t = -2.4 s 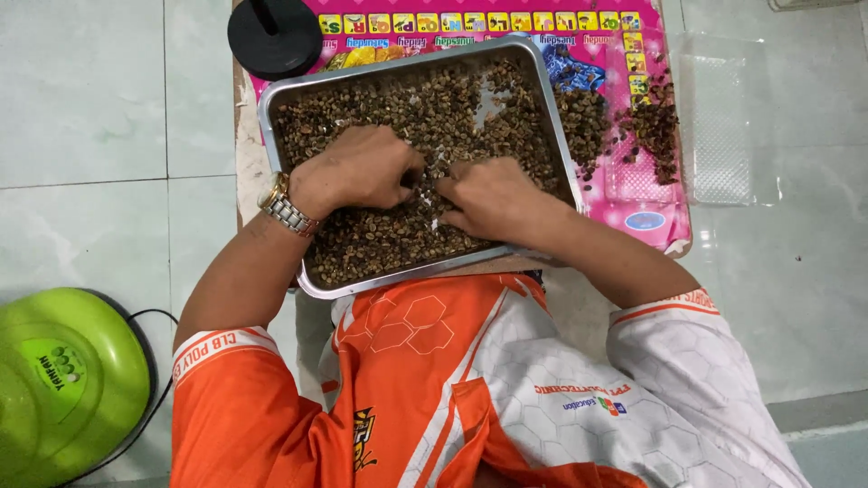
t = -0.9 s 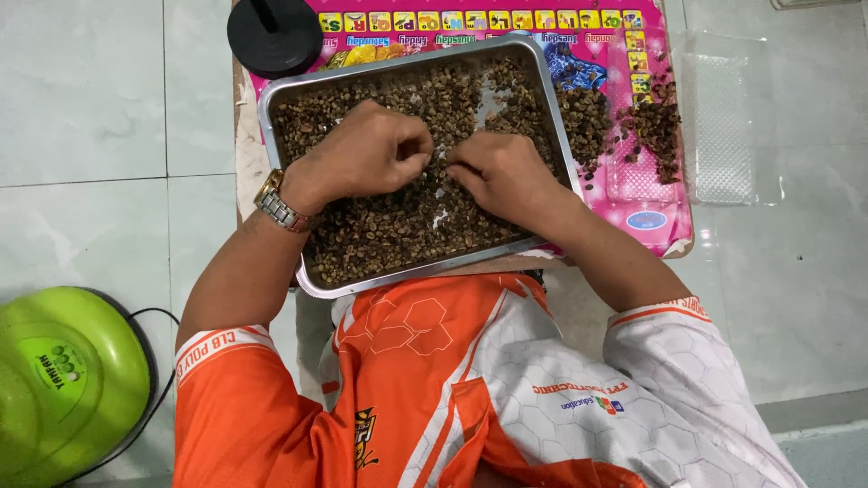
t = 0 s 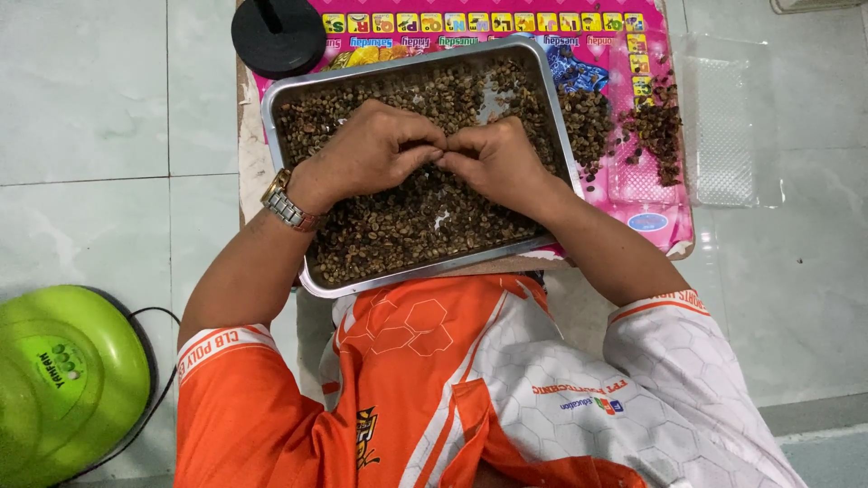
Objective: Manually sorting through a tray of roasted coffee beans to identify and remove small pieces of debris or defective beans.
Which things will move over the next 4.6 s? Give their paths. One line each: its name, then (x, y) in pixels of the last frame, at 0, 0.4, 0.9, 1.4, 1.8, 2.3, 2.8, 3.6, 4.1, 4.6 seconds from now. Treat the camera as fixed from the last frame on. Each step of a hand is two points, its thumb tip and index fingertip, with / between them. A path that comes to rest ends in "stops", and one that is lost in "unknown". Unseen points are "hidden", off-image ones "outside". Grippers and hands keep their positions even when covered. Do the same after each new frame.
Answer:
small brown coffee bean: (441, 155) (439, 157) (441, 160) (515, 135) (586, 107) hidden hidden hidden hidden hidden
left hand: (436, 149)/(443, 147) (431, 156)/(435, 151) (435, 153)/(434, 158) (427, 165)/(430, 162) (411, 177)/(421, 157) (408, 197)/(406, 191) (406, 193)/(407, 188) (419, 160)/(427, 156) (422, 163)/(432, 163) (429, 169)/(440, 162)
right hand: (446, 157)/(437, 149) (446, 163)/(444, 156) (444, 164)/(440, 163) (524, 136)/(522, 135) (590, 112)/(602, 100) (453, 219)/(455, 192) (451, 205)/(454, 194) (436, 182)/(437, 162) (437, 171)/(440, 147) (447, 163)/(440, 152)

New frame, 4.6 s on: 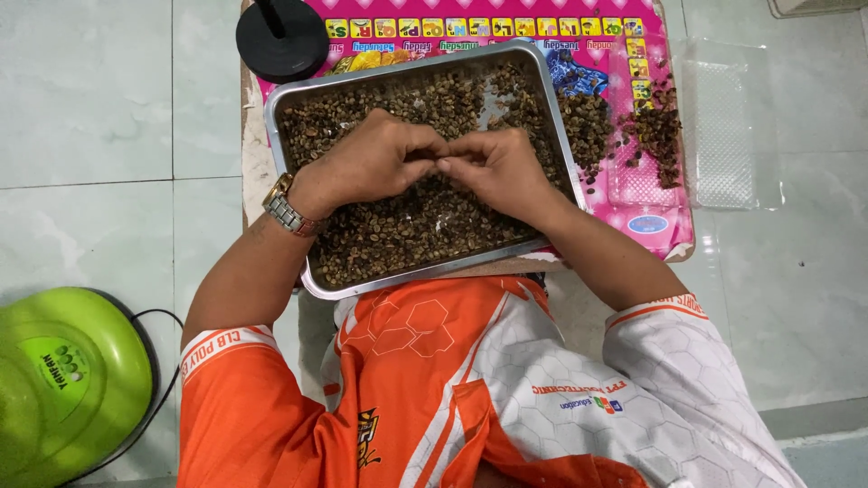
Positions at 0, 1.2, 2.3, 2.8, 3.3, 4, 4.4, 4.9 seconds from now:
small brown coffee bean: (439, 160) (443, 170) (584, 107) hidden hidden hidden hidden hidden
left hand: (429, 170)/(441, 163) (436, 171)/(438, 164) (419, 176)/(423, 163) (416, 189)/(422, 167) (403, 196)/(405, 191) (396, 177)/(385, 169) (400, 179)/(396, 177) (404, 197)/(403, 192)
right hand: (447, 163)/(441, 153) (454, 171)/(441, 154) (589, 114)/(587, 102) (584, 142)/(572, 134) (574, 133)/(573, 118) (445, 201)/(450, 180) (452, 187)/(447, 182) (444, 204)/(444, 189)

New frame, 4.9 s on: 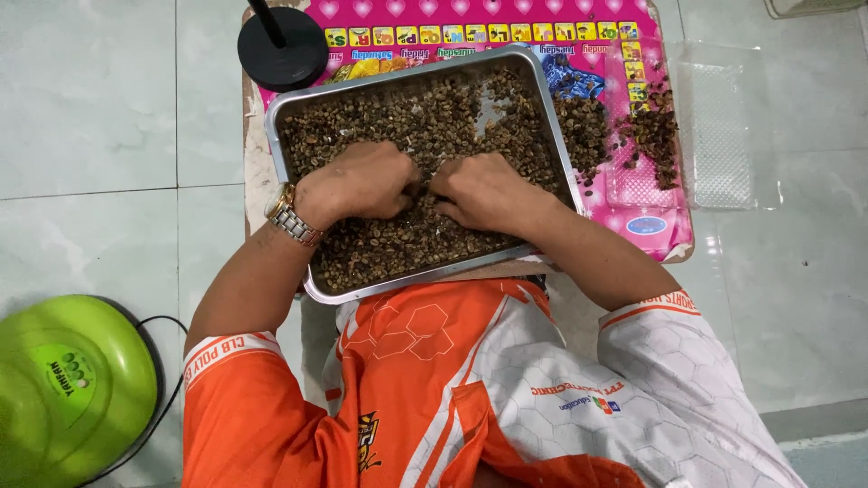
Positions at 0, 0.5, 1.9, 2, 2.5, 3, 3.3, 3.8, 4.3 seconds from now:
left hand: (402, 202)/(401, 196) (416, 163)/(412, 168) (413, 182)/(415, 181) (409, 184)/(407, 179) (405, 189)/(403, 189) (401, 219)/(396, 194) (412, 189)/(419, 187) (425, 156)/(424, 159) (403, 162)/(395, 146)
right hand: (442, 208)/(442, 193) (445, 189)/(442, 181) (444, 185)/(436, 181) (444, 183)/(437, 179) (442, 187)/(432, 177) (438, 234)/(435, 195) (438, 202)/(439, 191) (433, 190)/(440, 188) (432, 196)/(436, 182)

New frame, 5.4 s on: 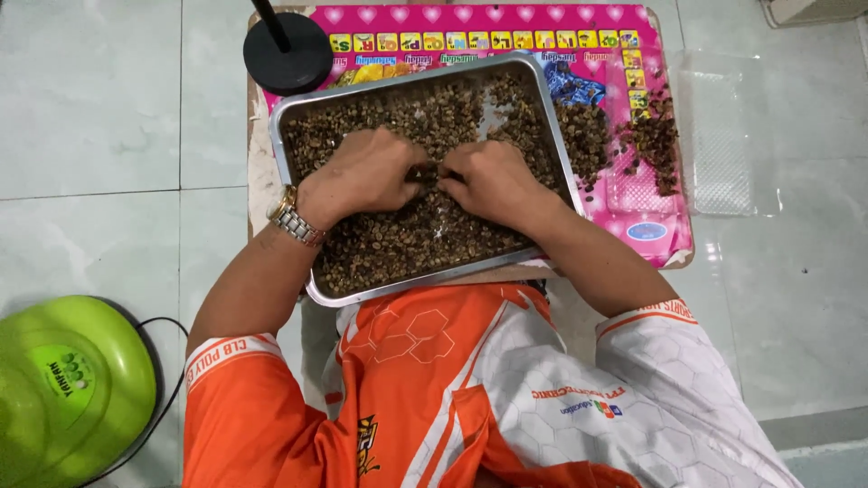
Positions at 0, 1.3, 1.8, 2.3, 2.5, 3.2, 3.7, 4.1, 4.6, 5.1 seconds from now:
left hand: (409, 190)/(413, 175) (415, 209)/(413, 191) (413, 210)/(407, 202) (405, 189)/(402, 186) (411, 189)/(410, 187) (412, 209)/(400, 202) (414, 215)/(394, 203) (402, 210)/(390, 201) (407, 192)/(405, 191) (411, 205)/(406, 198)
right hand: (445, 179)/(445, 171) (483, 178)/(485, 157) (450, 208)/(446, 197) (437, 213)/(437, 199) (439, 217)/(439, 208) (439, 217)/(439, 204) (435, 201)/(436, 196) (434, 218)/(439, 203) (444, 204)/(440, 198) (462, 179)/(464, 176)

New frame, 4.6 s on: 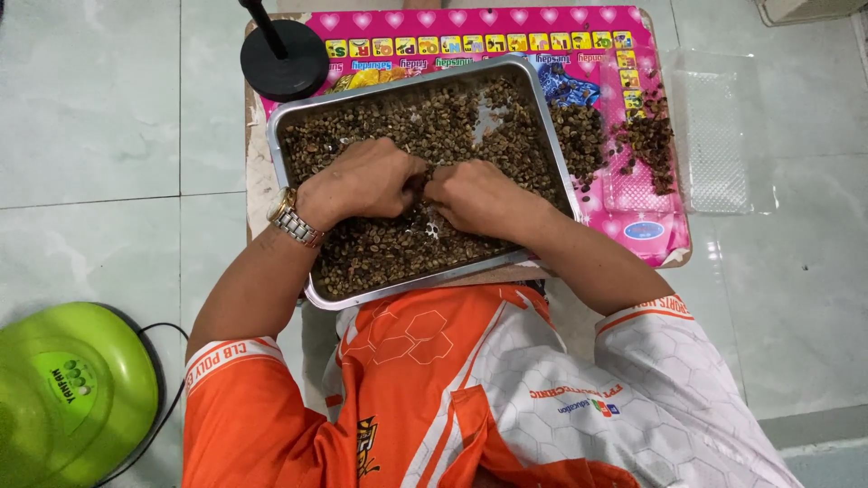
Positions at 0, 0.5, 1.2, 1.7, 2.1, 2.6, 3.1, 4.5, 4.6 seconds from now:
small brown coffee bean: hidden hidden hidden hidden hidden (436, 173) (438, 174) (564, 144) (563, 144)
left hand: (405, 195)/(404, 194) (410, 208)/(405, 201) (412, 212)/(406, 199) (408, 222)/(402, 212) (407, 207)/(402, 208) (426, 170)/(430, 169) (427, 178)/(431, 176) (410, 212)/(416, 194) (408, 212)/(412, 196)
right hand: (443, 206)/(439, 200) (460, 181)/(462, 178) (451, 197)/(447, 193) (448, 200)/(441, 192) (443, 198)/(442, 193) (444, 181)/(443, 179) (446, 173)/(442, 168) (571, 155)/(564, 154) (570, 157)/(564, 150)

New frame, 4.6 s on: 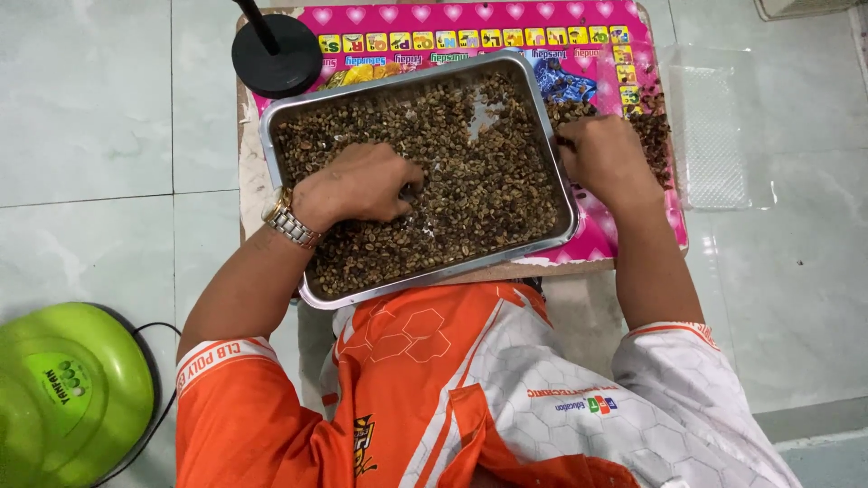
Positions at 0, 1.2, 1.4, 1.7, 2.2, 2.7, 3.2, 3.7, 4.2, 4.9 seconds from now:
small brown coffee bean: hidden hidden hidden hidden (453, 180) (572, 132) hidden hidden hidden hidden
left hand: (404, 210)/(408, 195) (402, 213)/(403, 205) (401, 214)/(404, 206) (403, 217)/(403, 206) (402, 223)/(405, 209) (406, 224)/(408, 206) (407, 236)/(407, 211) (400, 218)/(403, 210) (404, 207)/(405, 205) (404, 209)/(403, 204)
right hand: (567, 154)/(561, 147) (452, 196)/(448, 197) (458, 182)/(453, 188) (465, 186)/(458, 189) (471, 185)/(467, 189) (577, 142)/(572, 131) (460, 216)/(462, 191) (450, 205)/(446, 204) (449, 198)/(449, 204) (503, 156)/(504, 150)

